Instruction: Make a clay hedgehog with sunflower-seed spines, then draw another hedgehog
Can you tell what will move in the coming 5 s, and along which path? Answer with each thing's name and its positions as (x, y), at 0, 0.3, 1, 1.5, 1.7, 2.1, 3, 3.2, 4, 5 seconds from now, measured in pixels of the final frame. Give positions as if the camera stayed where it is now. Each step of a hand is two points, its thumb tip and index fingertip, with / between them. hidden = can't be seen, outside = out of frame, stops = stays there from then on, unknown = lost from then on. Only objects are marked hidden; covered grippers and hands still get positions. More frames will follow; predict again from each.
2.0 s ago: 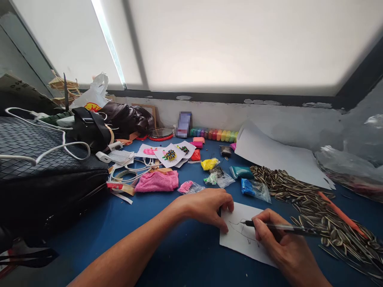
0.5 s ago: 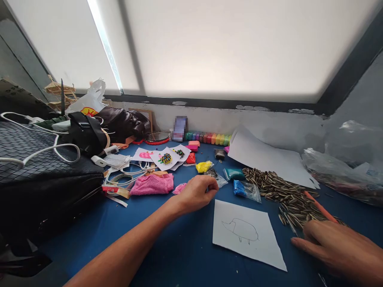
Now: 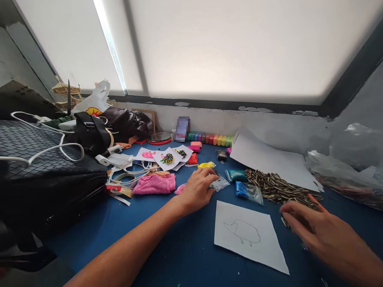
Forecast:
black pen with clear barrel: hidden hidden hidden hidden (296, 233) (274, 215) (295, 231) (292, 231) (277, 233) (275, 233)
white paper with hedgehog drawing: (247, 234) (247, 234) (247, 234) (247, 234) (247, 234) (247, 233) (249, 227) stops
small bag of green clay: (219, 183) (220, 182) (219, 183) hidden hidden hidden hidden hidden (210, 189) (210, 189)
left hand: (211, 188)/(219, 181) (209, 188)/(218, 183) (212, 184)/(221, 178) (226, 209)/(226, 204) (225, 209)/(224, 205) (225, 209)/(226, 204) (226, 205)/(227, 207) (229, 210)/(235, 212) (234, 228)/(237, 215) (235, 236)/(238, 215)

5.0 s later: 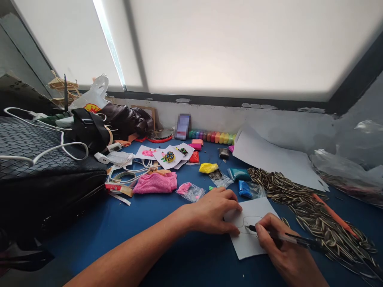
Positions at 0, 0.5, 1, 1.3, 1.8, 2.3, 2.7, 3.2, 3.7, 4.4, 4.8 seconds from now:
black pen with clear barrel: (282, 236) (283, 237) (285, 235) (313, 227) (315, 224) (287, 232) (280, 233) stops
white paper with hedgehog drawing: (254, 227) (254, 227) (254, 228) (257, 228) (253, 230) (250, 232) stops
small bag of green clay: (213, 188) (213, 188) (213, 188) (208, 183) (217, 181) stops
left hand: (240, 238)/(242, 216) (240, 237)/(242, 216) (240, 237)/(242, 216) (232, 213)/(233, 205) (227, 204)/(227, 207) (225, 204)/(232, 203) (232, 230)/(233, 214) (228, 235)/(234, 214) stops
right hand: (257, 223)/(261, 241) (257, 222)/(262, 241) (261, 221)/(265, 240) (278, 207)/(277, 211) (279, 206)/(278, 208) (257, 220)/(258, 233) (253, 220)/(252, 229) (249, 221)/(247, 227) (250, 222)/(249, 229) stops

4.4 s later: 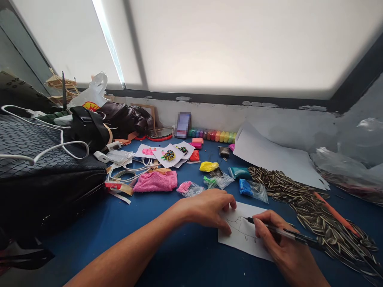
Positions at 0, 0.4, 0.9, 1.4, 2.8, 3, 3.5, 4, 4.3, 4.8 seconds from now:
black pen with clear barrel: (282, 232) (280, 232) (283, 232) (284, 232) (285, 231) (291, 228) (288, 228) (289, 229) stops
right hand: (254, 220)/(254, 228) (253, 220)/(252, 226) (255, 220)/(255, 228) (255, 220)/(255, 229) (259, 220)/(259, 231) (263, 217)/(265, 231) (261, 217)/(262, 230) (261, 218)/(263, 232) stops

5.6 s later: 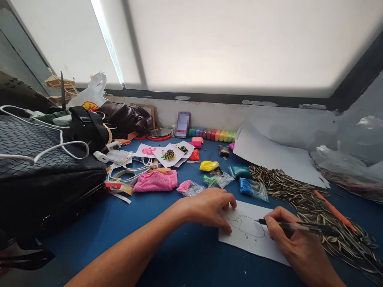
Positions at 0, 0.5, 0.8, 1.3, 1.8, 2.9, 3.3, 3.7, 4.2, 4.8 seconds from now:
black pen with clear barrel: (296, 226) (296, 227) (295, 228) (309, 232) (300, 231) (301, 233) (300, 233) (301, 234) (287, 237) (282, 236)
right hand: (267, 215)/(270, 231) (267, 217)/(269, 232) (266, 217)/(270, 233) (273, 217)/(279, 235) (269, 218)/(273, 234) (273, 220)/(276, 235) (273, 220)/(275, 235) (274, 220)/(277, 237) (258, 222)/(258, 235) (255, 223)/(254, 231)

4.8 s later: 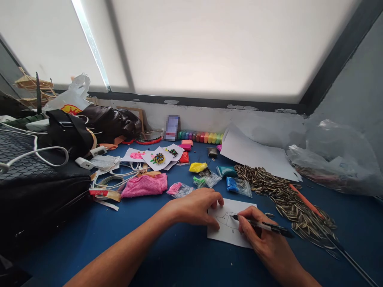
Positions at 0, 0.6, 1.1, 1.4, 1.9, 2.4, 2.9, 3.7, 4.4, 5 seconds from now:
black pen with clear barrel: (261, 225) (265, 225) (263, 224) (266, 225) (266, 225) (266, 225) (266, 223) (271, 224) (271, 224) (274, 224)
right hand: (238, 216)/(238, 224) (242, 214)/(245, 227) (242, 215)/(242, 226) (242, 216)/(244, 228) (243, 215)/(244, 226) (244, 215)/(247, 229) (245, 214)/(247, 226) (249, 215)/(252, 228) (248, 215)/(251, 228) (251, 215)/(255, 230)

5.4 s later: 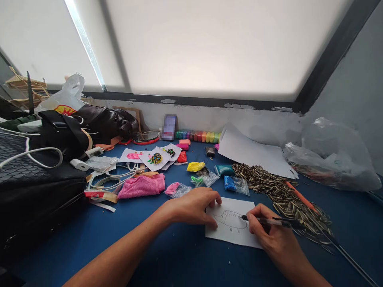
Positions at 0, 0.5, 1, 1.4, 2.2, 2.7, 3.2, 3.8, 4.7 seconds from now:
black pen with clear barrel: (271, 221) (276, 220) (274, 219) (274, 220) (277, 221) (266, 229) (260, 227) (259, 226) (263, 225)
right hand: (249, 213)/(253, 227) (252, 213)/(255, 227) (251, 213)/(255, 227) (252, 213)/(255, 228) (252, 213)/(256, 227) (242, 217)/(242, 228) (236, 218)/(236, 225) (236, 217)/(237, 228) (239, 216)/(239, 226)

